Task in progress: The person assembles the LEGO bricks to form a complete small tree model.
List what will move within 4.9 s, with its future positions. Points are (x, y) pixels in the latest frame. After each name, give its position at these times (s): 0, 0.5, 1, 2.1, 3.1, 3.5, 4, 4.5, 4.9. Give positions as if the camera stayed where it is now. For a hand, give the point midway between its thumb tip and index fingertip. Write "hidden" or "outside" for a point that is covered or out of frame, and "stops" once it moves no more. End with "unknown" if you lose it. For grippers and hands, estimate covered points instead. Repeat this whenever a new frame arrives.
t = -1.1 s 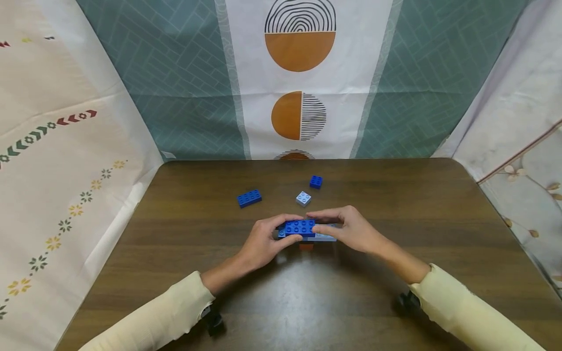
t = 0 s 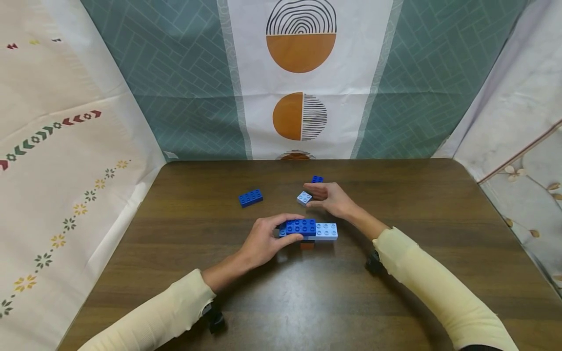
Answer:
light blue 2x2 LEGO brick: (304, 198) (304, 197) (312, 197) (328, 223) (323, 226) stops
right hand: (303, 195) (302, 195) (310, 198) (326, 225) (313, 226) stops

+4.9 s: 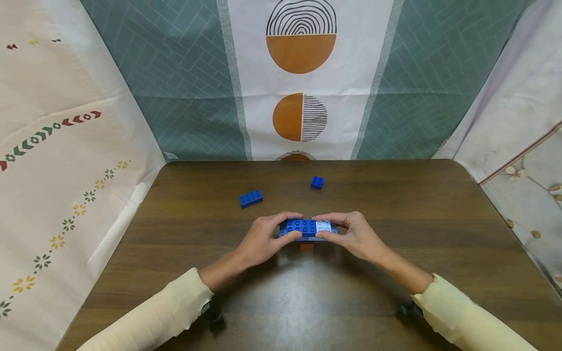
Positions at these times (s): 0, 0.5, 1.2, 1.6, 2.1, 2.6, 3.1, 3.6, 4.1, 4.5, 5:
medium blue 2x4 LEGO brick: (251, 199) (251, 199) (251, 198) (253, 199) (281, 199) (306, 218) (307, 223) stops
left hand: (299, 225) (261, 190) (248, 199) (250, 199) (274, 201) (299, 219) (302, 224) stops

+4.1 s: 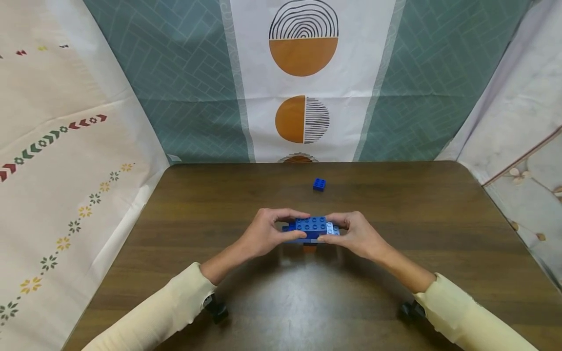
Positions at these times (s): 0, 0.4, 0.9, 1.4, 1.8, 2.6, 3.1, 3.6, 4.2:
right hand: (316, 232) (315, 226) (315, 226) (315, 226) (316, 226) (321, 203) (326, 180) (318, 181) (316, 180)

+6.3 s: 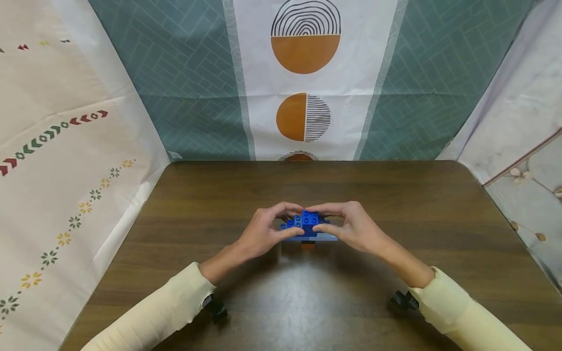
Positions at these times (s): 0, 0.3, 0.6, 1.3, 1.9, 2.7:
left hand: (301, 223) (301, 222) (301, 218) (303, 220) (299, 220) (282, 232)
right hand: (309, 221) (308, 222) (309, 221) (310, 223) (316, 226) (331, 233)

